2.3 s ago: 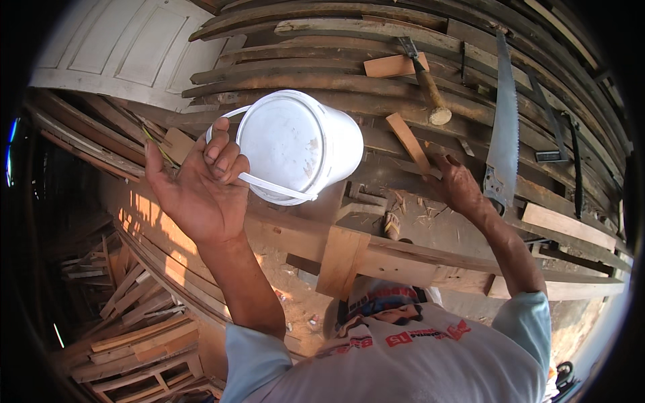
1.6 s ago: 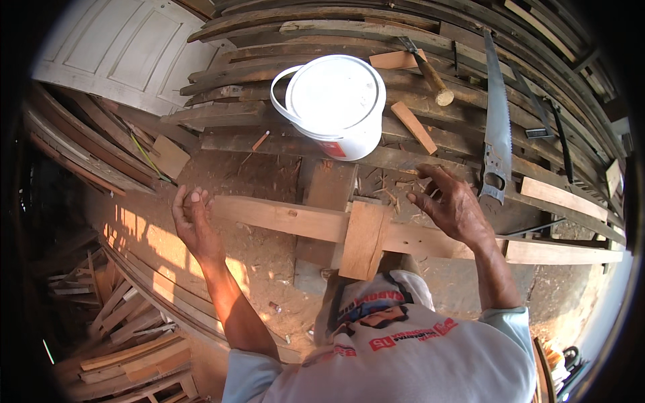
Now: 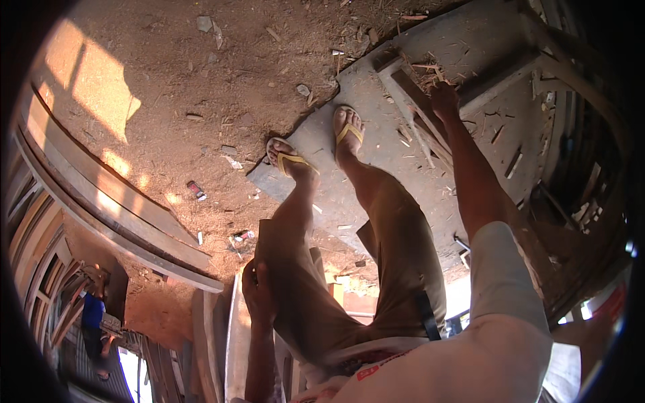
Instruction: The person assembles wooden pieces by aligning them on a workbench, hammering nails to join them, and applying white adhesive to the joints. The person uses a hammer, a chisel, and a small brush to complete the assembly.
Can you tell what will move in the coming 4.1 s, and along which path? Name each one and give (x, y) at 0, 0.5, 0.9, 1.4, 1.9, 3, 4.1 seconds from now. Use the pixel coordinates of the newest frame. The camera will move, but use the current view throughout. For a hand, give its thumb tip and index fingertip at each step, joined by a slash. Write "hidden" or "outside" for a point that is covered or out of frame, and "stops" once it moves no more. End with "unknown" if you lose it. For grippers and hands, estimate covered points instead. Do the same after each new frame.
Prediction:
flat wooden glue spreader stick: hidden hidden (398, 65) (291, 293) outside outside outside
thin wood splinter: hidden hidden (374, 60) (209, 293) hidden hidden hidden
left hand: (260, 263)/(258, 257) (248, 248)/(242, 233) (265, 247)/(257, 243) (233, 335)/(266, 313) outside outside outside/(502, 398)
right hand: (429, 92)/(432, 85) (438, 77)/(442, 76) (425, 69)/(425, 66) (378, 311)/(382, 294) outside outside outside/(493, 398)

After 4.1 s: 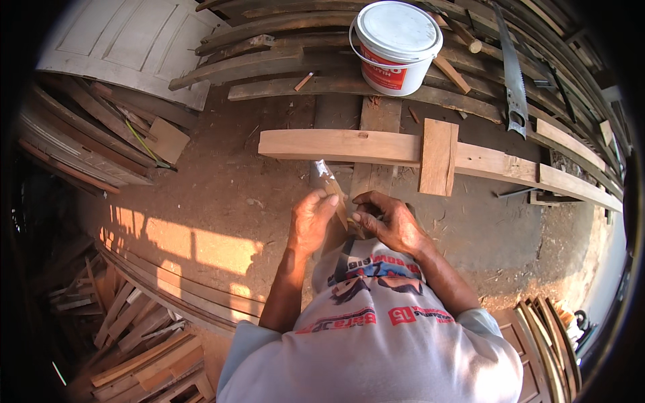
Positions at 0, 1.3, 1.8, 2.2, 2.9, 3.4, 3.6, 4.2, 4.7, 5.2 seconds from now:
round white bucket lid: (397, 28) (380, 35) (384, 29) (384, 22) (281, 17) (295, 55) stops
flat wooden glue spreader stick: (334, 191) (491, 146) (468, 141) (477, 136) (499, 139) (501, 142) (494, 143) (451, 162) (455, 143) (485, 119)
rectangular wooden block: (438, 157) (438, 157) (438, 157) (438, 157) (438, 157) (438, 157) (438, 157) (431, 156) (340, 143) (347, 192)
left hand: (334, 196)/(339, 196) (344, 33)/(333, 31) (344, 21)/(334, 20) (349, 11)/(341, 8) (245, 8)/(239, 5) (274, 67)/(270, 68) (408, 135)/(398, 108) (426, 138)/(414, 123) (320, 121)/(333, 111) (325, 171)/(331, 153)
right hand: (356, 216)/(360, 205) (487, 159)/(479, 159) (463, 155)/(464, 153) (473, 150)/(473, 144) (489, 150)/(480, 146) (493, 152)/(486, 145) (484, 155)/(475, 154) (442, 172)/(442, 174) (447, 156)/(441, 158) (477, 134)/(466, 133)

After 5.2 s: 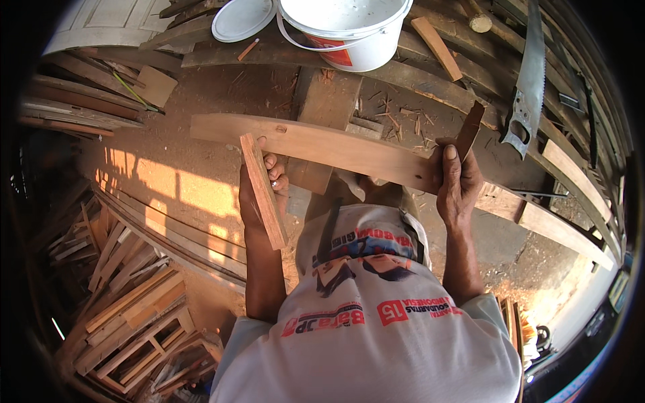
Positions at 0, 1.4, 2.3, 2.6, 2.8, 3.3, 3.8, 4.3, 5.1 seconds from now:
flat wooden glue spreader stick: (469, 131) (440, 209) (496, 197) (498, 202) (522, 192) (542, 139) (513, 149) (510, 158) (503, 159)
rectangular wooden block: (263, 191) (357, 241) (471, 232) (448, 228) (471, 243) (515, 180) (494, 190) stops
left hand: (243, 166)/(261, 139) (320, 238)/(312, 219) (449, 244)/(430, 227) (409, 242)/(391, 228) (452, 254)/(433, 252) (488, 229)/(499, 207) (458, 202)/(462, 153) (456, 203)/(471, 154) (453, 203)/(470, 159)
right hand: (449, 149)/(437, 141) (411, 239)/(421, 211) (481, 215)/(484, 205) (482, 225)/(479, 217) (510, 225)/(486, 206) (536, 177)/(520, 154) (510, 176)/(496, 163) (509, 184)/(495, 167) (506, 195)/(496, 167)

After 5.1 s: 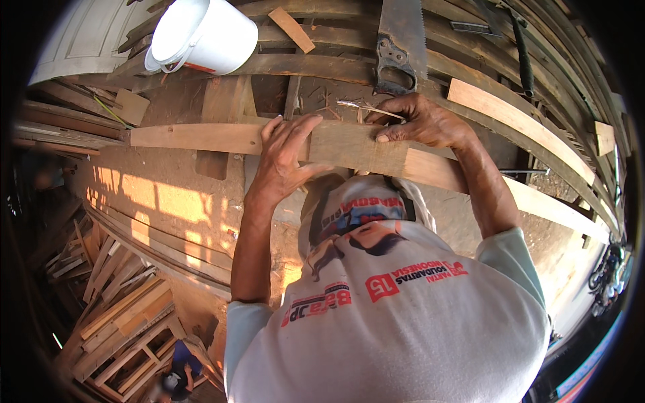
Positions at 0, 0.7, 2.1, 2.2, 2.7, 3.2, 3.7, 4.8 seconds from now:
flat wooden glue spreader stick: (369, 109) (363, 117) (371, 120) (372, 122) (369, 121) (370, 116) (365, 122) (417, 113)
left hand: (326, 168)/(319, 117) (323, 169)/(315, 119) (331, 166)/(317, 115) (331, 165)/(319, 115) (330, 165)/(315, 112) (340, 164)/(327, 110) (336, 163)/(323, 112) (357, 169)/(347, 120)
right hand: (378, 146)/(370, 121) (376, 146)/(383, 131) (379, 149)/(390, 131) (380, 149)/(393, 131) (377, 149)/(394, 130) (378, 146)/(389, 129) (377, 148)/(385, 129) (417, 131)/(415, 123)

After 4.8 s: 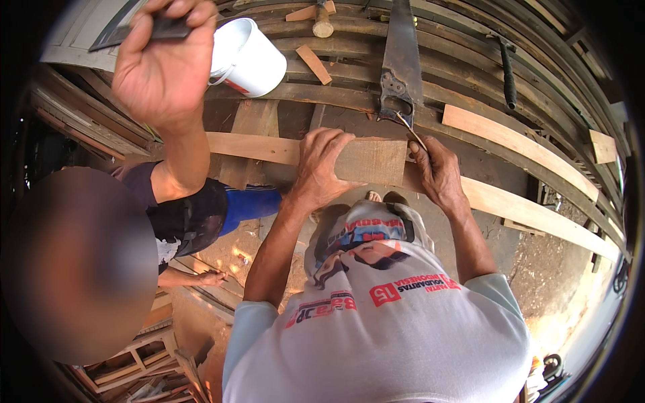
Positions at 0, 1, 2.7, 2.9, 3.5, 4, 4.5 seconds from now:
flat wooden glue spreader stick: (412, 132) (278, 126) (240, 46) (238, 41) (247, 53) (245, 45) (252, 46)
rectangular wooden block: (369, 161) (248, 182) (195, 166) (193, 159) (193, 132) (182, 119) (187, 97)
left hand: (360, 183)/(351, 136) (224, 201)/(266, 168) (176, 181)/(193, 163) (176, 174)/(191, 156) (167, 159)/(192, 130) (163, 144)/(182, 119) (160, 116)/(182, 96)
right hand: (412, 147)/(412, 142) (281, 143)/(285, 142) (247, 41)/(254, 37) (246, 38)/(251, 37) (251, 48)/(258, 48) (250, 45)/(260, 48) (258, 49)/(263, 47)

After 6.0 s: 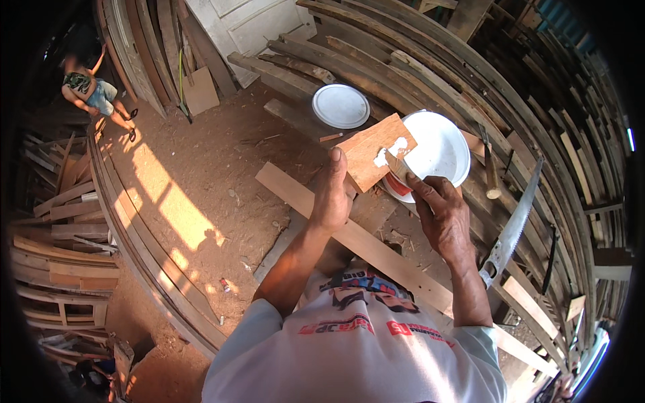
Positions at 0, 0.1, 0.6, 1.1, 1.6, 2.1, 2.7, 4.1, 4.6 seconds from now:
flat wooden glue spreader stick: (398, 167) (418, 152) (391, 177) (424, 157) (448, 158) (424, 155) (392, 188) (399, 173) (419, 164)
rectangular wooden block: (375, 151) (376, 156) (376, 157) (358, 158) (349, 160) (373, 152) (382, 152) (364, 165) (369, 169)
left hand: (333, 149)/(368, 137) (336, 151)/(370, 138) (333, 153)/(360, 137) (311, 159)/(335, 144) (308, 160)/(329, 145) (332, 152)/(355, 132) (345, 151)/(363, 133) (319, 168)/(341, 149) (325, 167)/(346, 148)
right hand: (421, 196)/(414, 175) (428, 185)/(425, 165) (409, 208)/(405, 185) (445, 163)/(443, 162) (463, 166)/(459, 166) (438, 177)/(434, 164) (416, 209)/(410, 190) (424, 206)/(421, 182) (431, 198)/(431, 175)

